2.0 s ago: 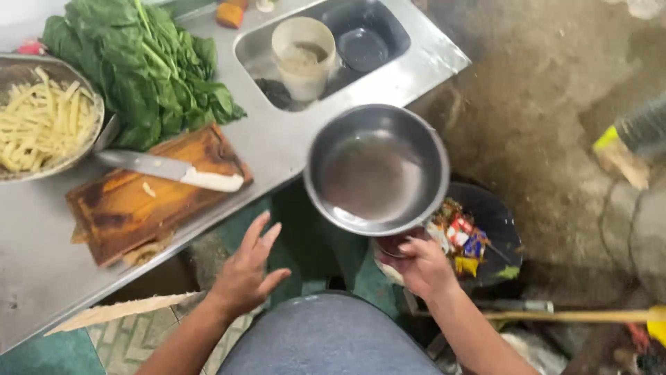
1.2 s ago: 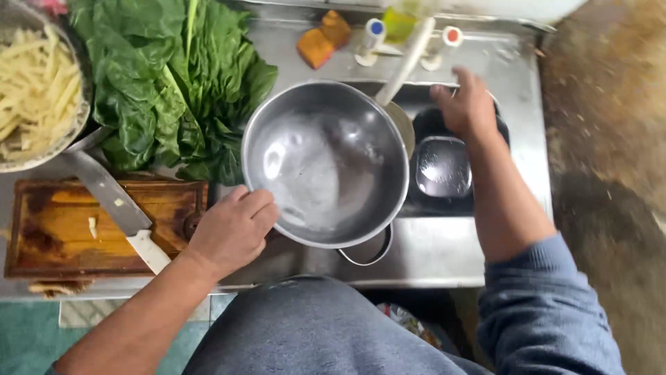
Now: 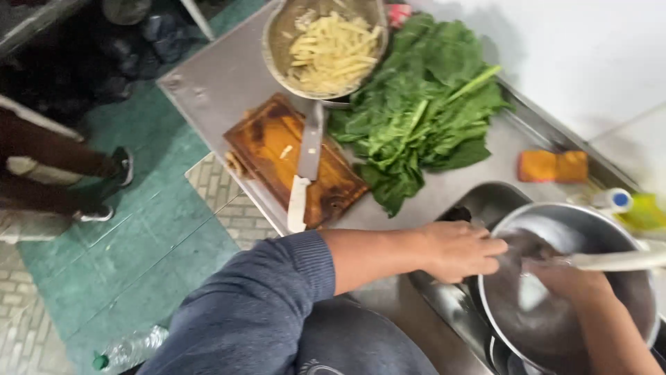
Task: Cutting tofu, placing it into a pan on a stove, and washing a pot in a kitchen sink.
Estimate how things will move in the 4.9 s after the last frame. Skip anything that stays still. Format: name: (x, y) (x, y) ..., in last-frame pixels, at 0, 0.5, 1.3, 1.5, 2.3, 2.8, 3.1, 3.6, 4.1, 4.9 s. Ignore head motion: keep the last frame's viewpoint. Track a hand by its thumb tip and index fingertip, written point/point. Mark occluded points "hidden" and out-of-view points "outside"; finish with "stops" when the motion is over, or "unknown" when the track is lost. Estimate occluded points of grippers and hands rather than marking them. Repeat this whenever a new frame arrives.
metal pot with handles: (567, 286) (545, 278) (582, 294) outside outside (577, 296) (566, 292) (620, 344) outside outside
left hand: (462, 274)/(479, 269) (463, 272)/(472, 267) (480, 296)/(492, 298) (517, 354)/(536, 361) (580, 362)/(556, 371) (465, 294)/(494, 280) (467, 292)/(486, 258) (589, 302)/(607, 262) outside (612, 336)/(619, 329)
right hand: (529, 279)/(531, 263) (497, 253)/(497, 249) (644, 371)/outside outside outside outside outside outside outside outside

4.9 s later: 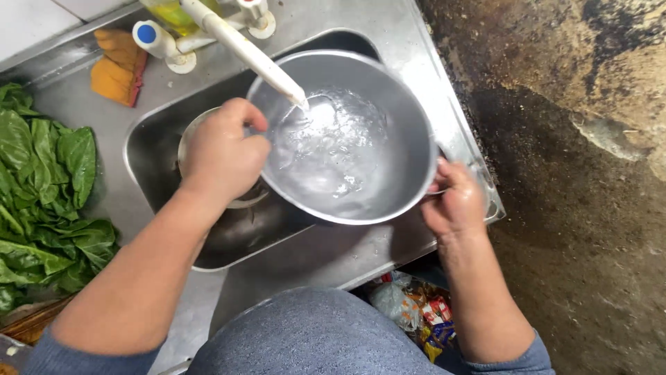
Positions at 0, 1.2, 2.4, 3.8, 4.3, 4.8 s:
metal pot with handles: (341, 138) (374, 82) (355, 132) (359, 142) (361, 142) (363, 138)
left hand: (260, 141)/(260, 127) (323, 203)/(328, 180) (169, 76)/(176, 42) unknown
right hand: (441, 162)/(439, 163) (440, 136)/(458, 147) (409, 184)/(412, 186) (410, 190)/(408, 187) (410, 188)/(408, 187) (412, 182)/(410, 181)

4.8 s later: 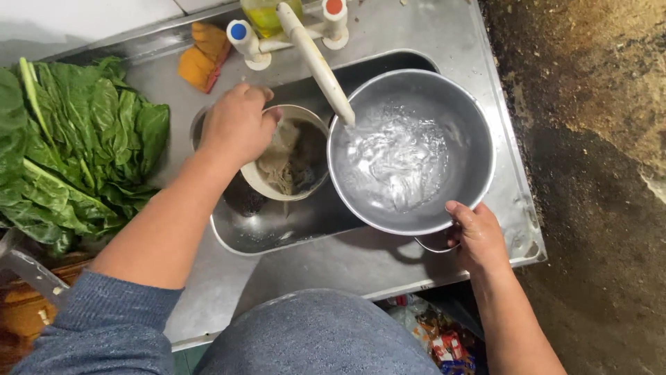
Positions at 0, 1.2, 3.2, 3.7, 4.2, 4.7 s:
metal pot with handles: (411, 152) (409, 148) (402, 153) (398, 155) (392, 162) (396, 161)
white plastic bucket: (285, 153) (285, 153) (456, 28) (442, 29) stops
left hand: (279, 115)/(271, 101) (277, 224)/(272, 193) (439, 18)/(440, 5) (240, 234)/(238, 221) (250, 269)/(245, 251) (252, 269)/(247, 254)
right hand: (453, 204)/(450, 203) (453, 198)/(450, 200) (449, 206)/(442, 203) (445, 207)/(444, 206) (439, 219)/(435, 216) (440, 219)/(438, 217)

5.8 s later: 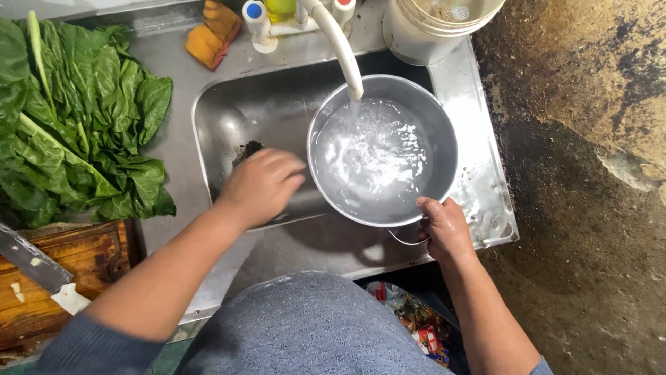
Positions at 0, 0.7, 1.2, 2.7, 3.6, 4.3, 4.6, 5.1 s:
left hand: (299, 181)/(299, 168) (267, 45)/(269, 19) (252, 28)/(257, 12) (274, 16)/(241, 9) stops

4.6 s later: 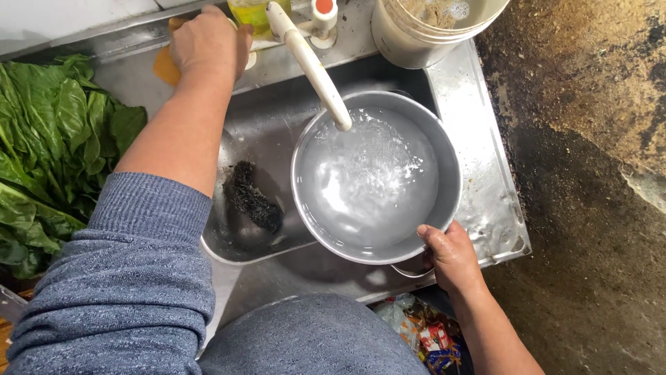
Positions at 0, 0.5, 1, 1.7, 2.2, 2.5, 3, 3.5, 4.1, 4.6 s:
left hand: (249, 30)/(212, 29) (250, 29)/(213, 28) (249, 31)/(213, 27) (250, 36)/(215, 21) (244, 50)/(229, 22) (234, 58)/(247, 40) (246, 34)/(220, 22) (245, 42)/(221, 25) (287, 72)/(281, 60) (335, 60)/(330, 31)

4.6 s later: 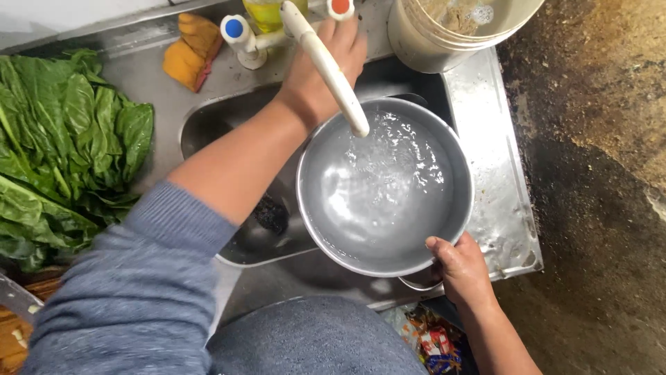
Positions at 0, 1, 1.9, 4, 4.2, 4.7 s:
metal pot with handles: (385, 186) (383, 187) (383, 187) (151, 276) (74, 340) outside
left hand: (350, 64)/(346, 34) (353, 12)/(354, 13) (358, 22)/outside outside outside outside
right hand: (431, 240)/(429, 233) (431, 243)/(427, 236) (432, 240)/(427, 230) (255, 176)/(255, 163) (174, 198)/(176, 183) outside

